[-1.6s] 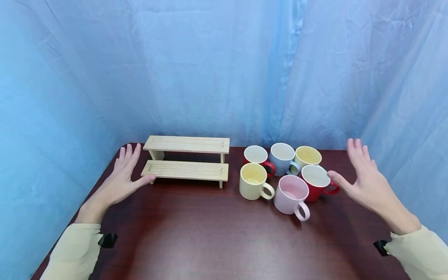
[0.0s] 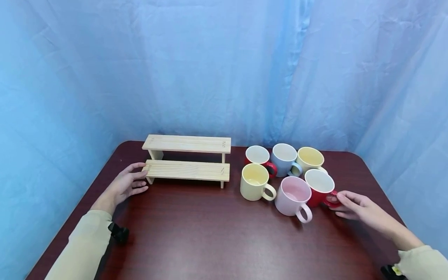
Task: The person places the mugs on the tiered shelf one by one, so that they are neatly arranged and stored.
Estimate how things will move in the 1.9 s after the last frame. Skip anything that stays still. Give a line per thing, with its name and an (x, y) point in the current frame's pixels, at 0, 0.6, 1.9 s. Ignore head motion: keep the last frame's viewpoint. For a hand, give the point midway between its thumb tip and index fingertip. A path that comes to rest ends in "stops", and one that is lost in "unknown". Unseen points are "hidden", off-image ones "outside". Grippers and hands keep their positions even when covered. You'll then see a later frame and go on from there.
red mug with white interior: (318, 187) (319, 187) (329, 164)
right hand: (336, 198) (336, 198) (354, 175)

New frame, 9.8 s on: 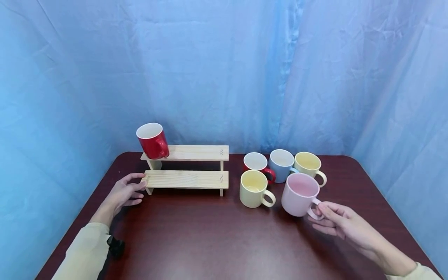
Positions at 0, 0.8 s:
pink mug: (300, 194) (269, 150)
right hand: (316, 207) (294, 166)

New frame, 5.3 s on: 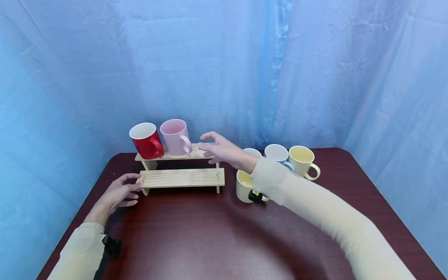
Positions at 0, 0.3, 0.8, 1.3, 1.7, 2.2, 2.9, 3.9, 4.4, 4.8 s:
pale yellow mug: (247, 186) (247, 186) (247, 186) (247, 186) (247, 186) (249, 184) (249, 183) (249, 184) (247, 180) (242, 166)
right hand: (203, 142) (221, 149) (266, 165) (277, 183) (274, 191) (268, 191) (265, 193) (264, 193) (264, 189) (261, 176)

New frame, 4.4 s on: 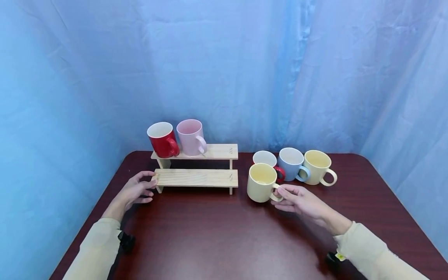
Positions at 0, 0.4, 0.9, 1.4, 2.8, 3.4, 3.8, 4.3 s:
pale yellow mug: (262, 183) (258, 168) (245, 148) (233, 131) (219, 139) stops
right hand: (278, 192) (276, 179) (262, 160) (251, 142) (234, 146) (235, 148) (240, 146) (292, 136)

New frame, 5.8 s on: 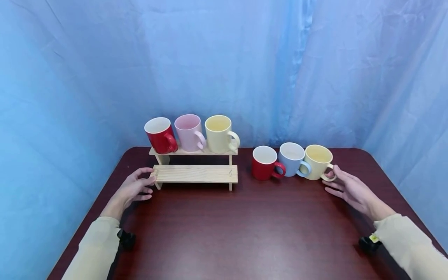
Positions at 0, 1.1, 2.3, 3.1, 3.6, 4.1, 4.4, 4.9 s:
pale yellow mug: (317, 162) (317, 162) (316, 145) (196, 172) (164, 168) (163, 165) stops
right hand: (332, 173) (330, 173) (342, 162) (218, 178) (179, 175) stops

